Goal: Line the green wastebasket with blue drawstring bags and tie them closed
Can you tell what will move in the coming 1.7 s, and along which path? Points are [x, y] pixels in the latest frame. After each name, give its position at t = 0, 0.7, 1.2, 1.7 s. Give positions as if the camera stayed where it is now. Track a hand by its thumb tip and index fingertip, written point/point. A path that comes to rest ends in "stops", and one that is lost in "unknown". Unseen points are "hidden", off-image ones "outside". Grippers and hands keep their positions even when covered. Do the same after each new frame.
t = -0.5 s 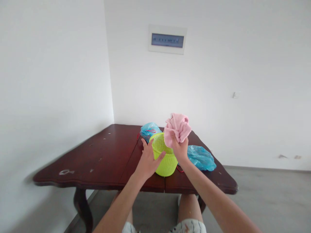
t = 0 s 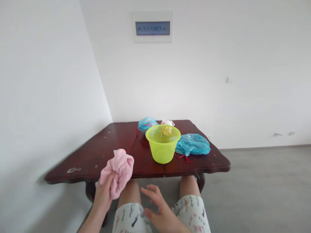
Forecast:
pink cloth: [118, 172] [128, 147] [129, 147] [126, 150]
blue drawstring bag: [192, 144] [192, 144] [193, 152] [181, 229]
left hand: [113, 168]/[111, 168] [132, 151]/[128, 144] [129, 151]/[131, 145] [162, 199]/[164, 213]
right hand: [145, 217]/[141, 192] [188, 167]/[186, 160] [189, 166]/[187, 167] outside

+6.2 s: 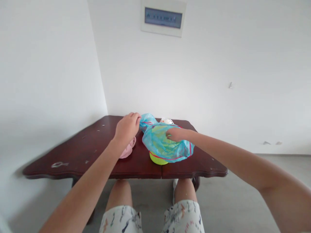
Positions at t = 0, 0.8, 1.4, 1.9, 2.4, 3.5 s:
blue drawstring bag: [167, 142] [164, 132] [163, 132] [165, 136] [164, 136] [167, 131]
left hand: [140, 120]/[142, 121] [155, 126]/[154, 125] [159, 126]/[157, 125] [160, 121]/[154, 125] [154, 125]/[153, 128] [153, 128]/[151, 123]
right hand: [165, 136]/[167, 135] [174, 125]/[172, 127] [173, 124]/[172, 125] [174, 126]/[174, 127] [177, 128]/[175, 128] [182, 128]/[177, 116]

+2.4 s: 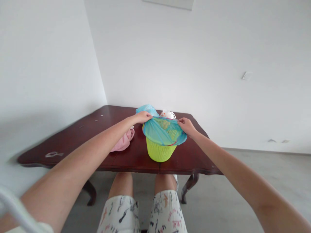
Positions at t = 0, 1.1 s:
right hand: [178, 123]/[176, 123] [184, 124]/[179, 110]

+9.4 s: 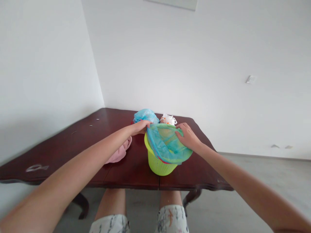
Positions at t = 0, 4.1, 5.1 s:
blue drawstring bag: [168, 144] [164, 149] [166, 147]
small white bag with orange contents: [168, 121] [163, 153] [172, 148]
left hand: [156, 129]/[157, 128] [142, 159]/[150, 150] [163, 170]/[170, 168]
right hand: [176, 131]/[175, 129] [157, 157]/[155, 151] [182, 168]/[174, 160]

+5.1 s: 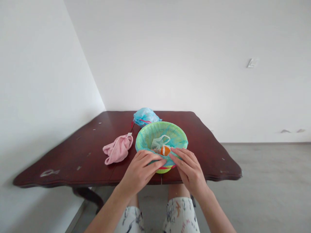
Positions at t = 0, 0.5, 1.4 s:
blue drawstring bag: [162, 144] [163, 137] [160, 126]
left hand: [159, 167]/[166, 163] [157, 144]/[158, 146] [145, 110]/[148, 110]
right hand: [179, 163]/[169, 156] [184, 136]/[179, 137] unknown

